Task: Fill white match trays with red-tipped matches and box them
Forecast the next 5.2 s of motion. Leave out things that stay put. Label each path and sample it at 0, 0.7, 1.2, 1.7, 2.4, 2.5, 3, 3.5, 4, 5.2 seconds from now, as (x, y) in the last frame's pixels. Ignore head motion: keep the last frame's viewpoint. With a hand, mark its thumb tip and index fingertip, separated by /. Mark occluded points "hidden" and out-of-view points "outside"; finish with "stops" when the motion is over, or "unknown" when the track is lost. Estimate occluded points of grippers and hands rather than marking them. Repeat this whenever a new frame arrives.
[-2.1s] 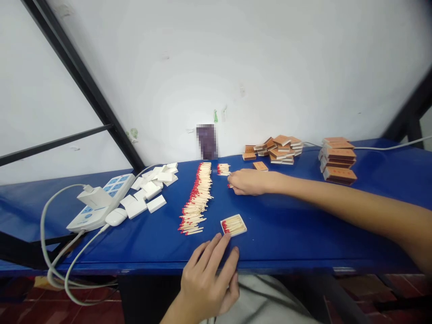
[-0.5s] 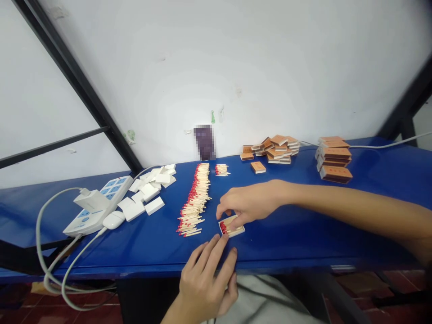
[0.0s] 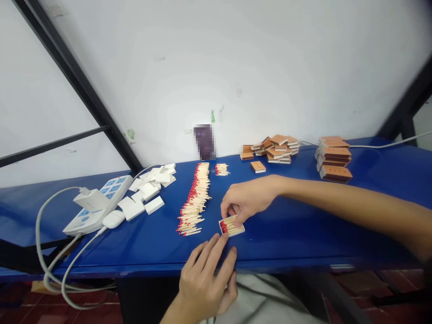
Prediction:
orange matchbox sleeve: (258, 167) (258, 167) (258, 167) (258, 167) (258, 167) (258, 167) (258, 171) (257, 174) (258, 206) (238, 225)
left hand: (228, 270)/(236, 250) (228, 270)/(236, 251) (228, 271)/(236, 250) (228, 270)/(236, 250) (229, 270)/(236, 251) (229, 270)/(236, 251) (229, 270)/(236, 251) (232, 267)/(234, 234) (234, 266)/(236, 234) (241, 276)/(233, 235)
right hand: (238, 228)/(231, 226) (235, 232)/(231, 227) (238, 230)/(231, 226) (236, 228)/(229, 226) (231, 225)/(228, 226) (230, 225)/(228, 226) (233, 192)/(231, 192) (264, 190)/(262, 188) (256, 216)/(242, 203) (237, 240)/(215, 219)

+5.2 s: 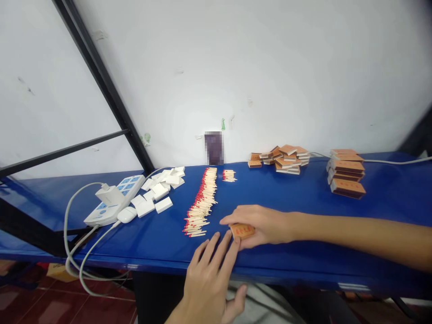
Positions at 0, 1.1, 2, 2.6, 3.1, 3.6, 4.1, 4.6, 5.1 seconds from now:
orange matchbox sleeve: (242, 230) (353, 181) (349, 170) (345, 183) stops
white match tray: (163, 205) (163, 205) (165, 204) (162, 226) (154, 221) (237, 260) (235, 253) stops
small pile of red-tipped matches: (229, 176) (229, 176) (229, 176) (229, 176) (229, 176) (224, 177) (225, 181) (234, 196) (236, 195)
left hand: (242, 281)/(236, 241) (160, 216)/(157, 203) (161, 218)/(160, 204) (165, 220)/(166, 207) (162, 218)/(163, 208) (227, 269)/(240, 250) (225, 265)/(235, 248) (225, 264)/(232, 241) (224, 261)/(229, 240)
right hand: (240, 246)/(220, 223) (346, 190)/(341, 182) (357, 171)/(328, 167) (277, 178)/(265, 169) (258, 179)/(252, 175) (223, 183)/(219, 167) (225, 185)/(220, 178) (238, 203)/(228, 188) (250, 204)/(250, 204)

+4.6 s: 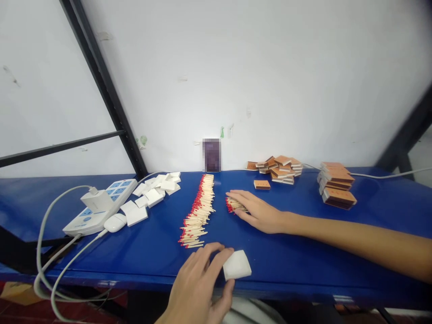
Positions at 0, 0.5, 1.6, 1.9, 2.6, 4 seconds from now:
right hand: (237, 212)/(226, 196) (249, 213)/(248, 213) (249, 225)/(243, 222) (248, 220)/(234, 219) (251, 221)/(251, 227) (251, 216)/(244, 214)

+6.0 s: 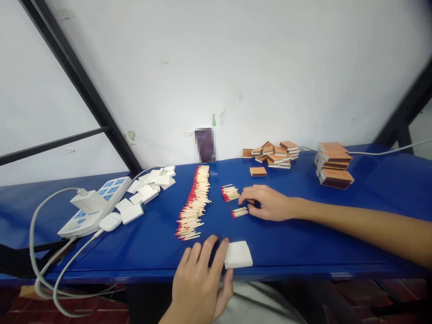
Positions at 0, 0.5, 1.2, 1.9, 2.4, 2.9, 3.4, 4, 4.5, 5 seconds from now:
right hand: (250, 206)/(242, 207) (248, 206)/(236, 209) (245, 204)/(234, 203) (246, 204)/(235, 205) (246, 204)/(236, 206) (246, 202)/(241, 204) (244, 205)/(244, 206) (241, 200)/(240, 203) (242, 204)/(233, 203) (242, 203)/(235, 204)

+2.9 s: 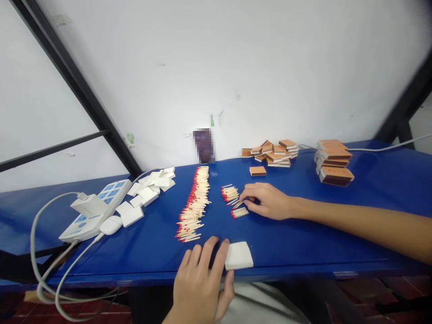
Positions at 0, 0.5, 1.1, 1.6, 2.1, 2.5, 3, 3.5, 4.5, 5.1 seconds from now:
right hand: (246, 202)/(242, 204) (244, 205)/(244, 206) (241, 200)/(240, 203) (242, 204)/(233, 203) (242, 203)/(236, 204) (243, 201)/(239, 204) (244, 203)/(238, 205) (243, 207)/(236, 205) (241, 210)/(236, 206) (239, 207)/(237, 207)

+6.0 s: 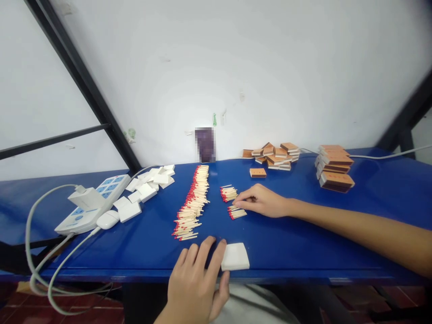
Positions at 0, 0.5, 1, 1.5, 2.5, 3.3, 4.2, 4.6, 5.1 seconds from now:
white match tray: (235, 257) (234, 254) (236, 248) (237, 248) (232, 247) (234, 245) stops
small bunch of red-tipped matches: (237, 211) (235, 210) (234, 210) (235, 209) (232, 246) (233, 247) (233, 243) (234, 244) (233, 247)
single red-tipped match: hidden hidden hidden hidden hidden hidden (241, 216) (241, 207) (234, 240)
left hand: (220, 268)/(225, 242) (222, 268)/(225, 244) (229, 262)/(228, 242) (230, 262)/(229, 242) (230, 256)/(228, 241) (230, 256)/(228, 238) stops
right hand: (236, 206)/(235, 209) (238, 211)/(236, 214) (243, 208)/(243, 213) (244, 214)/(246, 214) (238, 248)/(249, 249) (241, 247)/(249, 249) (250, 214)/(246, 209) (252, 208)/(254, 209) (243, 243)/(247, 242)

